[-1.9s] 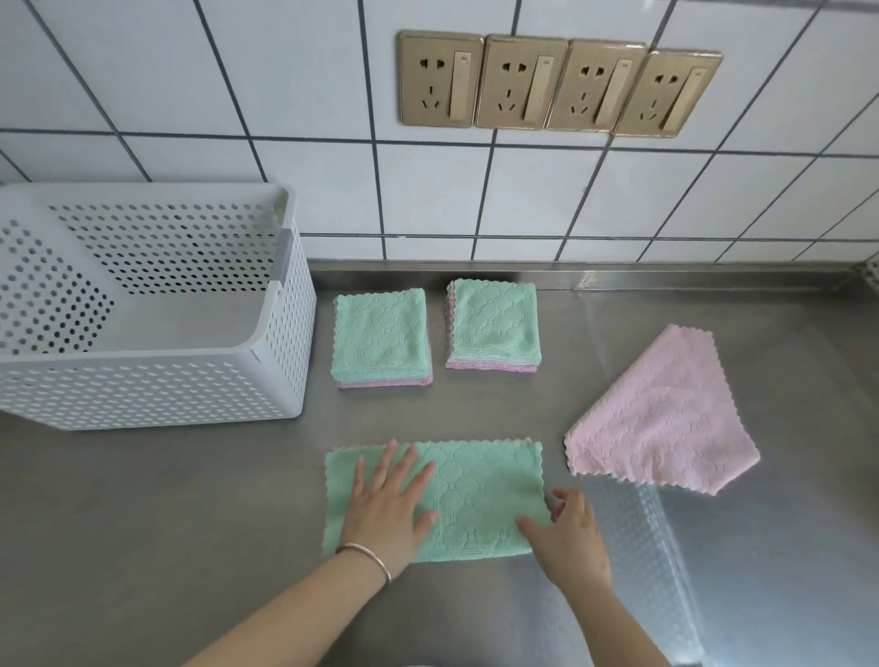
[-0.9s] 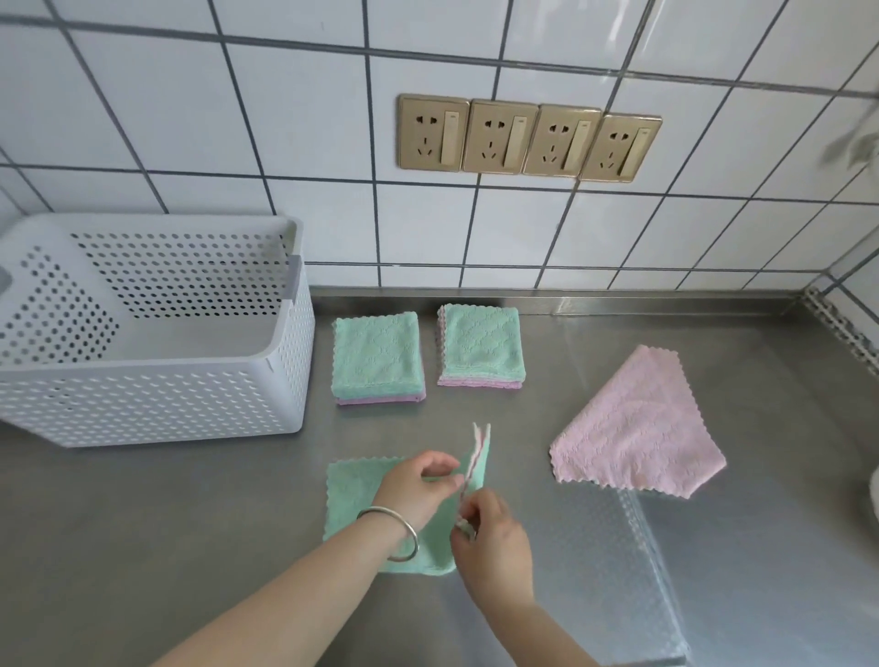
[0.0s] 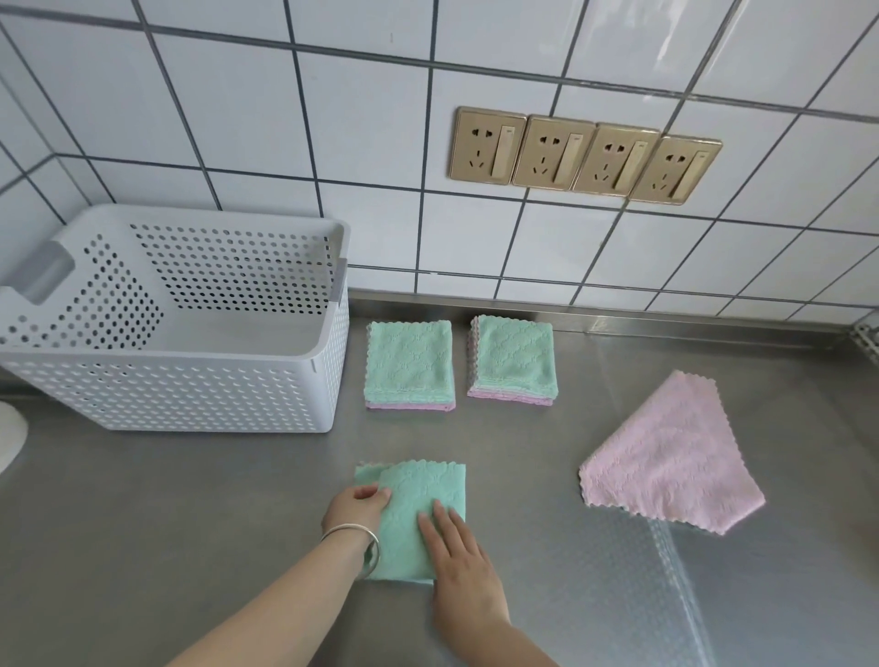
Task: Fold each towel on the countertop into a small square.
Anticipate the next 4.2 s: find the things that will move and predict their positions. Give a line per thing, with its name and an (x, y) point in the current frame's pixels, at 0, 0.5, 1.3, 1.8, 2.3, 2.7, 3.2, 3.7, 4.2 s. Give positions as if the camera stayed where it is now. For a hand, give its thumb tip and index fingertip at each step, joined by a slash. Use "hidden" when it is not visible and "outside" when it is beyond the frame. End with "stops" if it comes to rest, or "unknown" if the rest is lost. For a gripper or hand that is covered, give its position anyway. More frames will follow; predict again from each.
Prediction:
green and pink towel: (411, 520) (406, 515) (402, 518) (398, 520) (413, 454) (414, 346) (407, 359) (412, 353) (412, 353)
left hand: (393, 495)/(389, 497) (373, 475)/(374, 477) (389, 505)/(380, 491) (361, 507)/(336, 504) (376, 445)/(363, 446) (382, 333)/(365, 323) (416, 353)/(396, 341) (490, 360)/(487, 348) (601, 485)/(617, 466)
right hand: (433, 653)/(419, 533) (409, 614)/(385, 560) (397, 562)/(402, 524) (436, 510)/(443, 489) (448, 466)/(452, 470) (449, 346)/(463, 340) (421, 371)/(423, 357) (563, 462)/(566, 439) (637, 455)/(630, 448)

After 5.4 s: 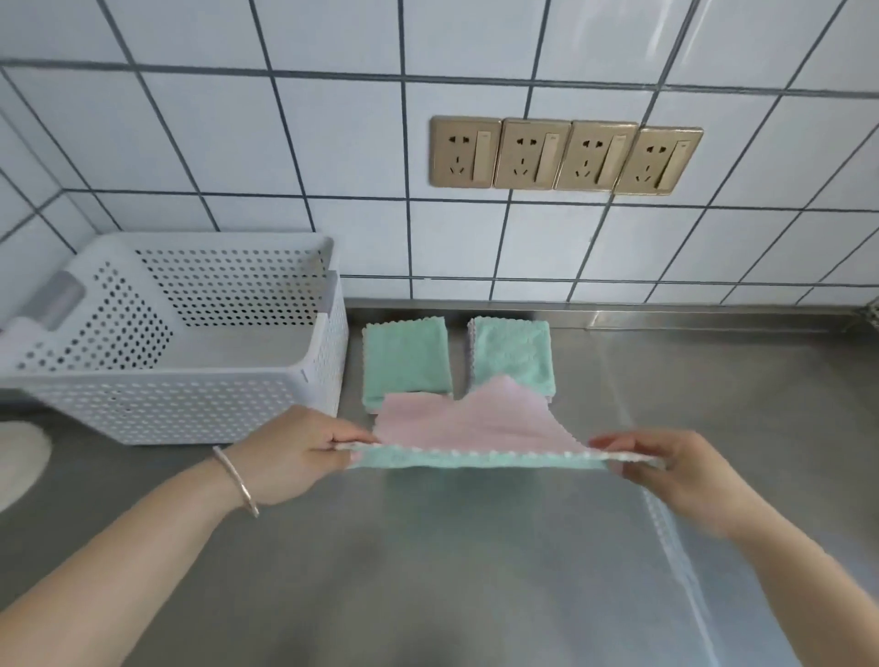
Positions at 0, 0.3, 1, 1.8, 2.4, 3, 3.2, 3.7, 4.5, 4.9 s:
pink and green towel: (483, 432) (467, 534) (477, 531) (476, 527) (466, 524) (456, 511) (445, 511) (438, 507) (422, 514) (420, 515)
left hand: (365, 451)/(388, 456) (365, 586)/(338, 584) (392, 480)/(388, 484) (391, 467)/(370, 475) (511, 560)/(518, 499) (528, 483)/(528, 477) (501, 474)/(486, 483) (423, 470)/(415, 467) (387, 478)/(380, 487) (377, 485)/(371, 487)
right hand: (605, 464)/(593, 459) (579, 612)/(606, 623) (563, 497)/(565, 508) (559, 479)/(566, 491) (568, 566)/(586, 553) (528, 545)/(543, 534) (486, 546)/(492, 524) (450, 592)/(442, 508) (457, 562)/(435, 523) (436, 580)/(421, 533)

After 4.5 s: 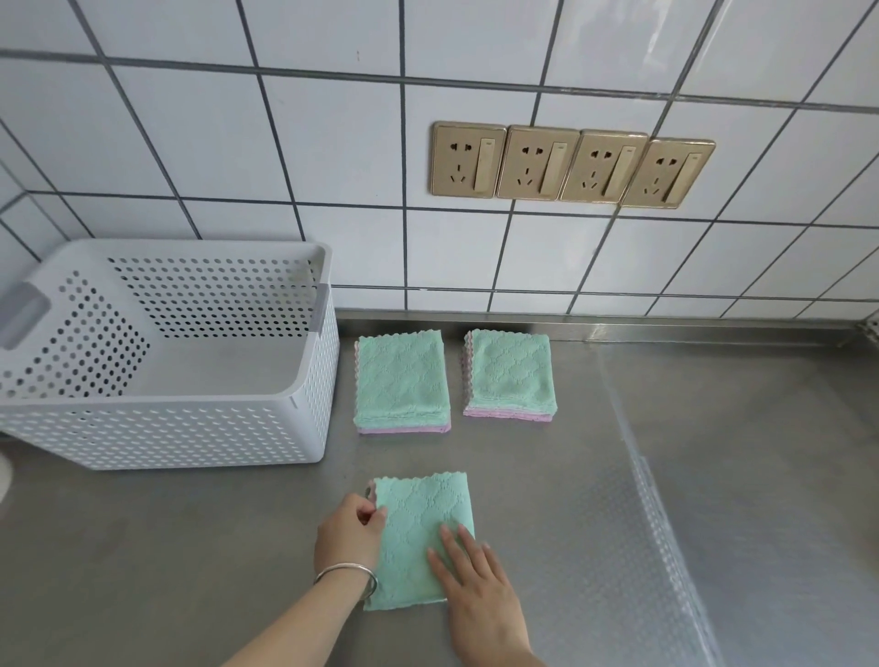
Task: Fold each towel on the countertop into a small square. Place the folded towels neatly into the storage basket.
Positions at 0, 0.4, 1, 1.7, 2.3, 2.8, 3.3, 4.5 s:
pink and green towel: (419, 539) (416, 539) (410, 542) (502, 363) (511, 360) (508, 372) hidden hidden
stack of folded towels: (510, 374) (510, 374) (510, 374) (510, 374) (510, 374) (508, 378) (516, 381) (178, 360)
left hand: (383, 506)/(375, 517) (372, 513)/(365, 516) (365, 515)/(346, 519) (472, 351)/(450, 335) (480, 352)/(465, 339) (483, 360)/(465, 362) (495, 344)/(473, 373) (129, 321)/(122, 329)
right hand: (458, 597)/(433, 552) (435, 617)/(419, 565) (453, 531)/(461, 524) (541, 365)/(547, 368) (550, 365)/(555, 359) (546, 380)/(549, 377) (545, 350)/(538, 388) (218, 344)/(221, 361)

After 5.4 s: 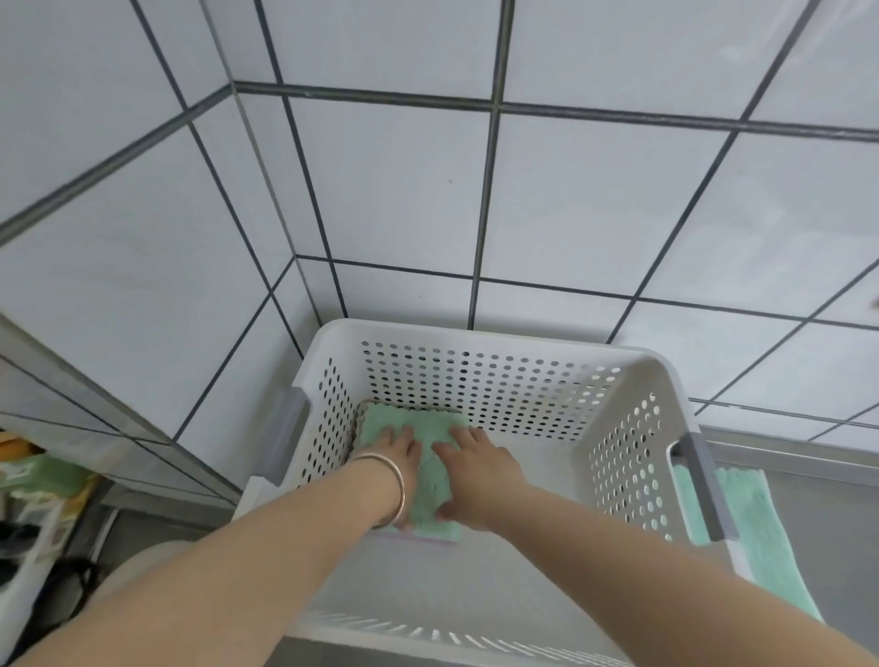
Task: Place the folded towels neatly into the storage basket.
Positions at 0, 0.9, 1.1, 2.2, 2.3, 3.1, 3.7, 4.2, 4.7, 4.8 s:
stack of folded towels: (415, 470) (398, 463) (398, 463) (398, 463) (398, 463) (398, 463) (398, 463) (398, 463) (398, 463) (404, 469)
stack of folded towels: (753, 536) (753, 536) (753, 536) (845, 561) outside (537, 486) (522, 484) stops
left hand: (404, 519)/(416, 429) outside outside (825, 550)/(764, 537) outside/(845, 530) (502, 479)/(488, 478) (469, 459)/(455, 439) (502, 510)/(513, 428) (488, 500)/(493, 434) (467, 476)/(465, 415)
right hand: (435, 503)/(435, 436) outside (860, 548)/(845, 522) outside outside unknown

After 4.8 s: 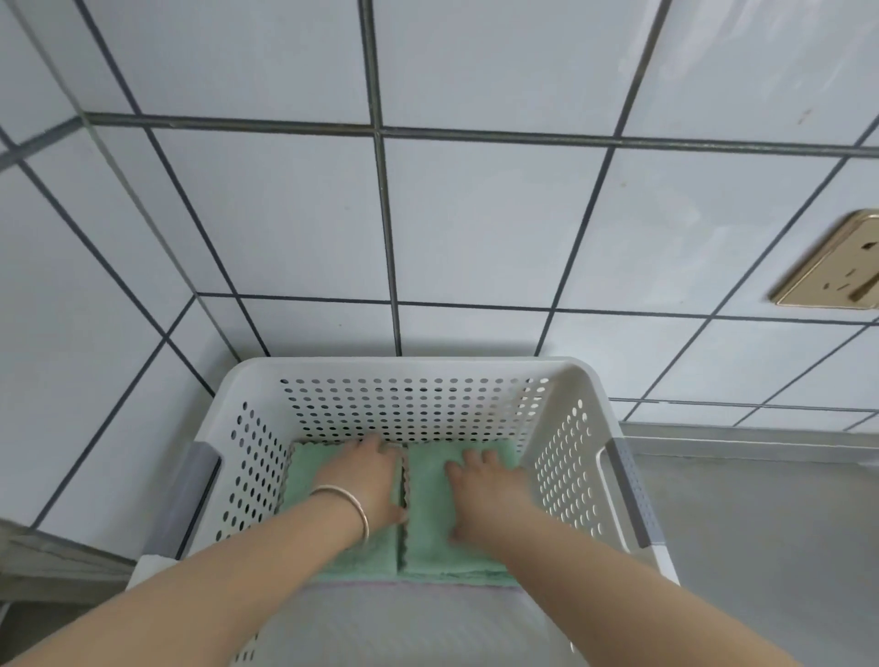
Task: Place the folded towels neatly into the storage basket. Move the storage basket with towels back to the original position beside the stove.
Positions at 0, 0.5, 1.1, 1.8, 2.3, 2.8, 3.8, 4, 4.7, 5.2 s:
white perforated storage basket: (404, 529) (404, 529) (420, 546) outside hidden hidden hidden hidden hidden hidden
left hand: (408, 512)/(404, 446) (400, 517)/(385, 450) (209, 499)/(214, 488) (348, 662)/(392, 631) unknown
right hand: (458, 522)/(455, 461) (421, 518)/(428, 470) (607, 469)/(592, 462) outside unknown

